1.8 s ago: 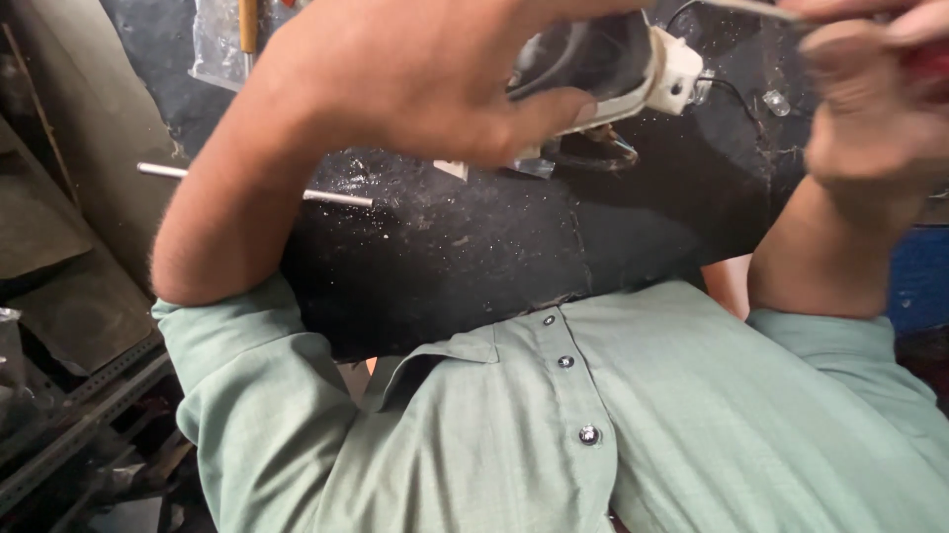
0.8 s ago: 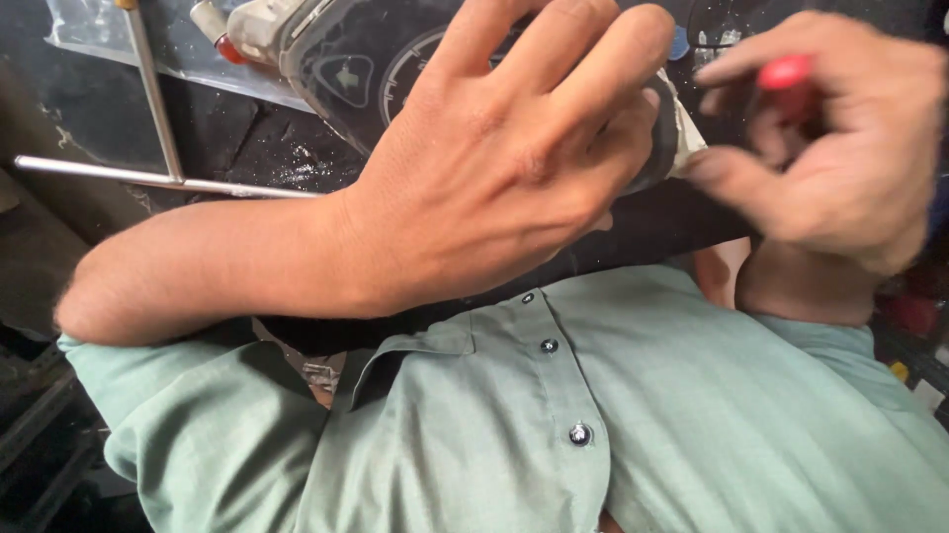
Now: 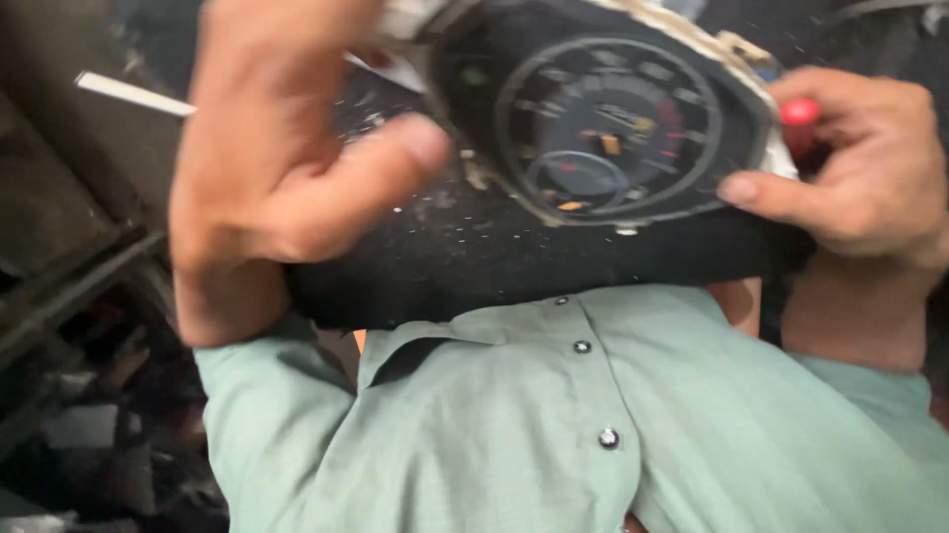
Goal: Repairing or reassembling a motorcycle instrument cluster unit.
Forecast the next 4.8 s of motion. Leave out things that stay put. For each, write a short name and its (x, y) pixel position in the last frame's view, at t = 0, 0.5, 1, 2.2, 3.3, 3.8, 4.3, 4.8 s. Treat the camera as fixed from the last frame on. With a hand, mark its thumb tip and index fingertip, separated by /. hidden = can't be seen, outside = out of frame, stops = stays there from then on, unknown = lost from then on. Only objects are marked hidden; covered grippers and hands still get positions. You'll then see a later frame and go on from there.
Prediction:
motorcycle speedometer cluster: (601, 116) (618, 126) (625, 145) (584, 116) (592, 83) (594, 94) (604, 112) (551, 107)
red-handled screwdriver: (798, 126) (826, 117) (836, 113) (824, 102) (858, 44) (851, 49) (896, 47) hidden
left hand: (407, 87)/(385, 13) (431, 145)/(437, 38) (409, 174)/(432, 77) (407, 151)/outside (419, 120)/(397, 51) (424, 140)/(376, 106) (427, 173)/(414, 68) (435, 186)/(414, 55)
right hand: (733, 185)/(737, 122) (758, 188)/(765, 142) (773, 193)/(788, 130) (741, 181)/(754, 75) (758, 111)/(766, 42) (754, 115)/(788, 29) (791, 108)/(819, 41) (809, 41)/(781, 29)

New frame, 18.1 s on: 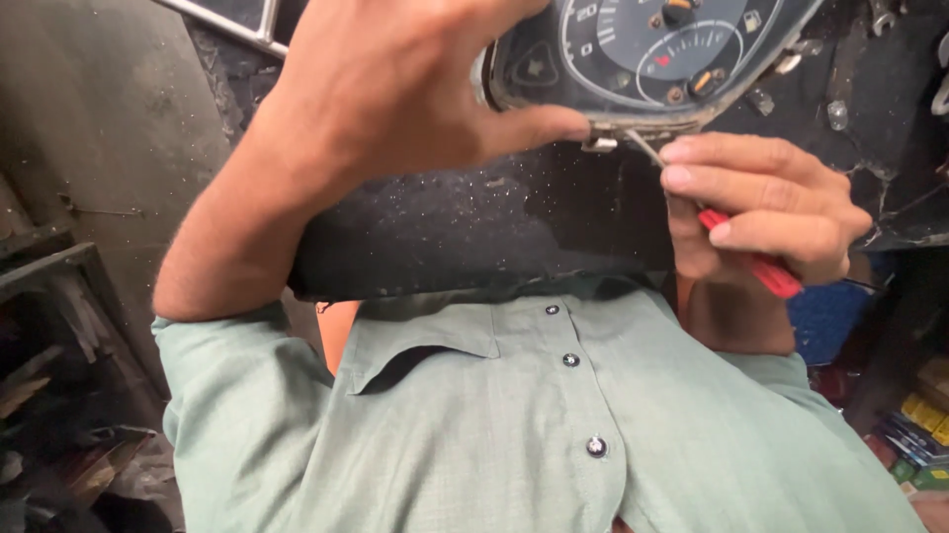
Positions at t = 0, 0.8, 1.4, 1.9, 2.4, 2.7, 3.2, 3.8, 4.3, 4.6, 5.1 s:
motorcycle speedometer cluster: (660, 37) (666, 22) (666, 26) (683, 25) (690, 29) (688, 32) (682, 39) (665, 117) (683, 120) (678, 110) (676, 123)
red-handled screwdriver: (715, 219) (684, 252) (696, 256) (681, 254) (654, 232) (650, 231) (739, 266) outside (882, 216) (864, 214) outside
left hand: (551, 127)/(524, 8) (555, 151)/(523, 19) (561, 153)/(534, 17) (574, 149)/(533, 27) (577, 153)/(536, 31) (580, 157)/(542, 30) (568, 162)/(552, 2) (545, 222)/outside (543, 236)/outside (534, 223)/outside (517, 225)/outside
right hand: (656, 188)/(731, 209) (642, 226)/(704, 246) (658, 236)/(717, 257) (645, 224)/(699, 244) (626, 225)/(661, 251) (623, 218)/(655, 244) (701, 249)/(759, 264) outside (855, 210)/(932, 176) (821, 227)/(894, 176) outside

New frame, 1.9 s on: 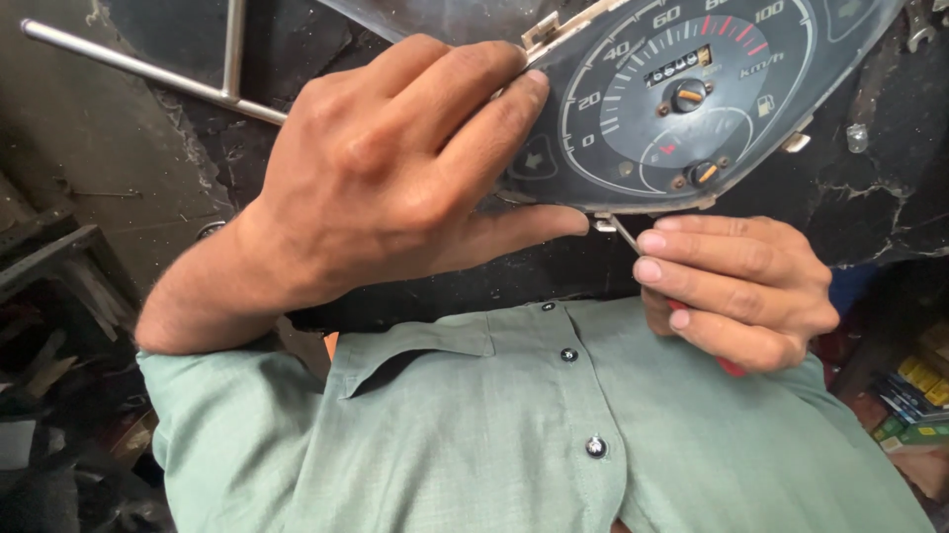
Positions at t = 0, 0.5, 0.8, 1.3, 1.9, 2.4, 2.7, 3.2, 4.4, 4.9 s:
motorcycle speedometer cluster: (685, 86) (692, 91) (690, 91) (683, 101) (661, 187) (681, 190) (676, 179) (674, 186) (662, 160) (674, 132)
red-handled screwdriver: (676, 301) (649, 277) (644, 275) (737, 322) outside (892, 253) (873, 250) outside (927, 186) outside
left hand: (562, 208)/(513, 84) (564, 212)/(516, 90) (568, 214)/(523, 87) (556, 217)/(533, 63) (530, 282)/(539, 42) (528, 297)/(559, 53) (518, 286)/(549, 37) (499, 295)/(547, 19) (471, 256)/(509, 26) outside
right hand: (639, 263)/(695, 295) (619, 265)/(655, 299) (616, 258)/(649, 292) (697, 300)/(758, 322) outside (863, 241)/outside (826, 256)/(909, 217) outside (912, 111)/(927, 81) (941, 113)/(933, 104)

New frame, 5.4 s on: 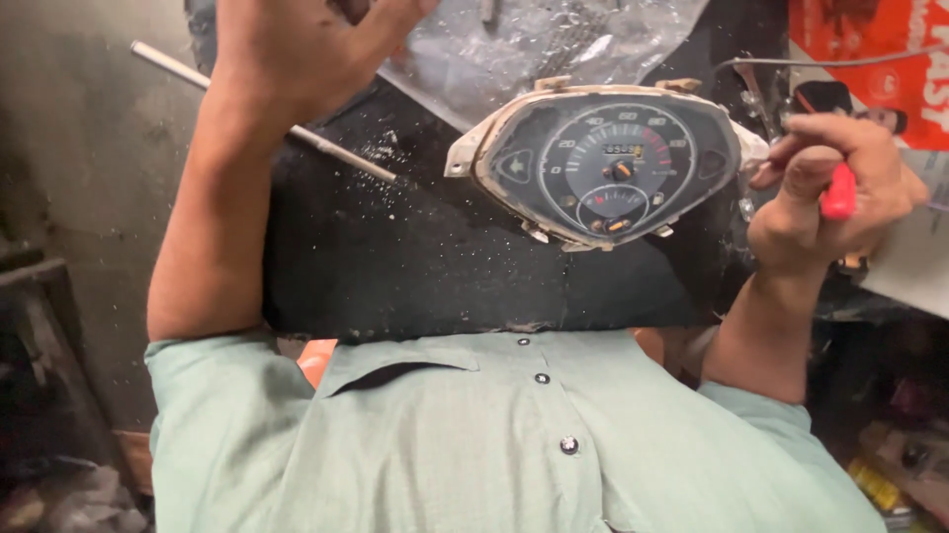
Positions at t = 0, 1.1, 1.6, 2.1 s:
motorcycle speedometer cluster: (611, 163) (589, 170) (586, 159) (582, 124)
red-handled screwdriver: (839, 192) (814, 142) (786, 150) (787, 160)
right hand: (808, 146)/(793, 126) (773, 116)/(772, 120) (754, 139)/(722, 132) (768, 132)/(714, 128)

